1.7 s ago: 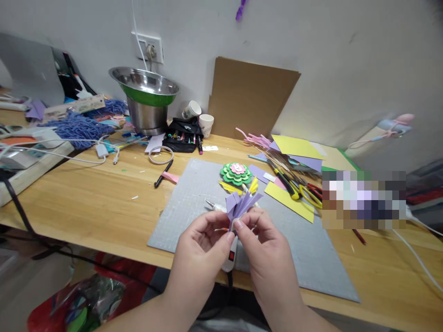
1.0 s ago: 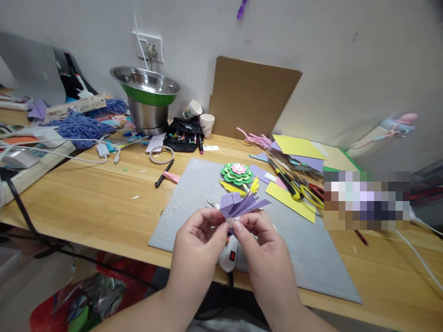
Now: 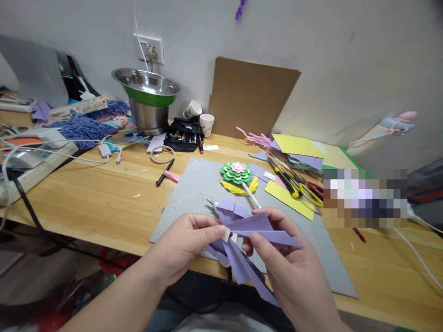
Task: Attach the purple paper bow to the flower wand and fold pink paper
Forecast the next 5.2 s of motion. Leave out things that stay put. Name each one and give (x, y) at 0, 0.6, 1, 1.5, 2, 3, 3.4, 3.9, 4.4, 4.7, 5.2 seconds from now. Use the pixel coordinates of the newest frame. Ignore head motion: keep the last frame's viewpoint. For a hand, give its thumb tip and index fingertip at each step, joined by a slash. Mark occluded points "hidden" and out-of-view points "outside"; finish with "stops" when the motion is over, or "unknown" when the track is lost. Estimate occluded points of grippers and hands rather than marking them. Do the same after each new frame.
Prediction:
purple paper bow: (239, 240) (239, 239) (238, 233) (238, 229) (237, 229) (235, 237) (233, 239) (230, 245) (231, 244) (232, 245) (241, 248)
left hand: (230, 228)/(230, 238) (230, 228)/(225, 241) (227, 223)/(230, 238) (230, 235)/(223, 215) (216, 215)/(218, 224) (219, 235)/(214, 243) (216, 221)/(210, 237) (219, 221)/(211, 246) (215, 228)/(212, 234) (211, 221)/(206, 228) (233, 247)/(233, 259)
right hand: (252, 229)/(257, 215) (253, 230)/(256, 218) (257, 228)/(260, 217) (258, 226)/(262, 216) (258, 222)/(259, 215) (254, 228)/(257, 222) (252, 228)/(252, 223) (252, 226)/(249, 227) (252, 228)/(251, 228) (253, 226)/(250, 227) (265, 228)/(261, 230)

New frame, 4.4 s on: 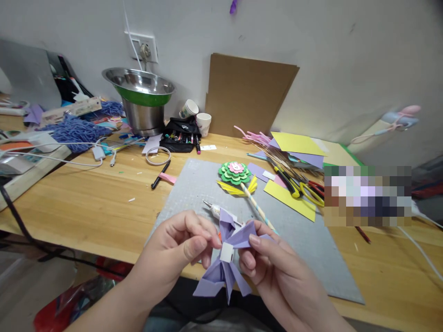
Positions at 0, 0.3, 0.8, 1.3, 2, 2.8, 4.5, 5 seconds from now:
purple paper bow: (227, 254) (228, 255) (237, 259) (275, 239) (345, 261) (293, 291) (291, 318) (290, 316)
left hand: (208, 239)/(205, 245) (203, 231)/(199, 238) (229, 259)/(228, 272) (258, 264)/(271, 273) (219, 258)/(217, 272) (294, 294)/(285, 276) (269, 309)/(273, 311) (269, 319)/(262, 316)
right hand: (250, 235)/(249, 235) (250, 234)/(248, 234) (263, 236)/(260, 237) (297, 240)/(298, 235) (346, 242)/(323, 239) (269, 251)/(256, 265) unknown

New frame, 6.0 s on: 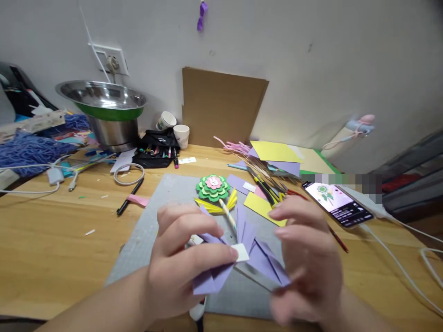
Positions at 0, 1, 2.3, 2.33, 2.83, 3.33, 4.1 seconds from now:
purple paper bow: (238, 254) (240, 258) (244, 256) (246, 255) (246, 254) (241, 254) (238, 269)
left hand: (230, 257)/(236, 257) (235, 261)/(235, 258) (245, 269)/(235, 244) (245, 273)/(233, 241) (202, 200)/(195, 205) (156, 216)/(151, 198) unknown

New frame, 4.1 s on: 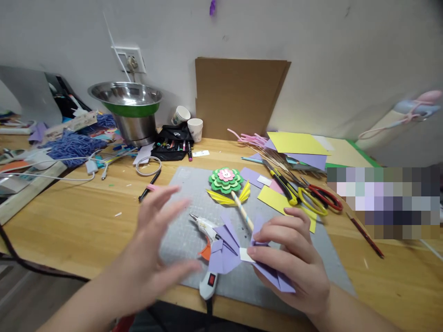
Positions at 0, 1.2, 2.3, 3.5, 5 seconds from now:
purple paper bow: (244, 255) (201, 209) (208, 194) (196, 186) (213, 203)
red-handled scissors: (325, 196) (325, 196) (325, 196) (314, 193) (278, 180)
right hand: (262, 251)/(251, 257) (264, 208)/(267, 216) (310, 191)/(312, 191) (314, 188)/(314, 183) (314, 247)/(297, 242)

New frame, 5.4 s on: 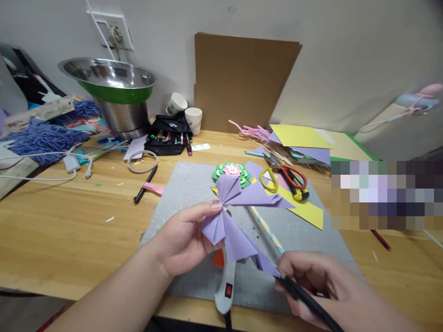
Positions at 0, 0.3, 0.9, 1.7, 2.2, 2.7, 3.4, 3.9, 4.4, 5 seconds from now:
purple paper bow: (230, 212) (234, 220) (233, 223) (254, 266) (261, 296) (266, 259) (236, 216) (232, 205) (231, 205) (225, 201)
black-handled scissors: (294, 290) (278, 265) (276, 265) (304, 213) stops
left hand: (221, 209)/(228, 203) (227, 216)/(236, 211) (229, 219)/(236, 214) (221, 270)/(211, 257) (245, 305)/(230, 310) (234, 247)/(255, 253) (235, 218)/(238, 208) (226, 215)/(225, 204) (225, 215)/(223, 205) (224, 213)/(224, 212)
right hand: (288, 305)/(288, 301) (280, 287)/(291, 291) (267, 287)/(288, 292) (313, 219)/(309, 210) unknown

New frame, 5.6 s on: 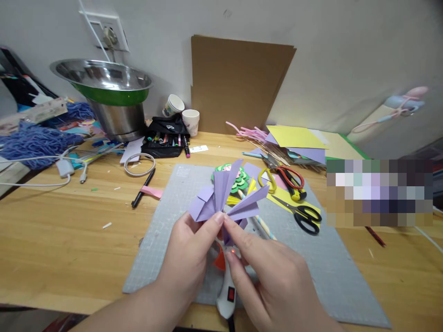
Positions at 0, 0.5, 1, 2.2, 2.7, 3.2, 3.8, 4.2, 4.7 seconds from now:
purple paper bow: (226, 206) (237, 216) (245, 216) (245, 218) (264, 216) (249, 318) (236, 250) (290, 232) (291, 217)
green paper flower wand: (232, 179) (232, 179) (232, 179) (232, 179) (232, 179) (232, 179) (250, 186) (292, 159) (313, 154)
left hand: (223, 211)/(226, 211) (229, 213)/(230, 215) (243, 222)/(244, 206) (239, 223)/(242, 213) (235, 235)/(235, 201) (228, 305)/outside (239, 242)/(234, 244) (291, 227)/(290, 242) (293, 213)/(282, 219)
right hand: (235, 256)/(223, 217) (286, 235)/(288, 209) (241, 228)/(239, 230) (237, 230)/(237, 232) (267, 226)/(260, 224) (332, 296)/outside (257, 221)/(256, 226) (278, 242)/(272, 253) (290, 246)/(277, 256)

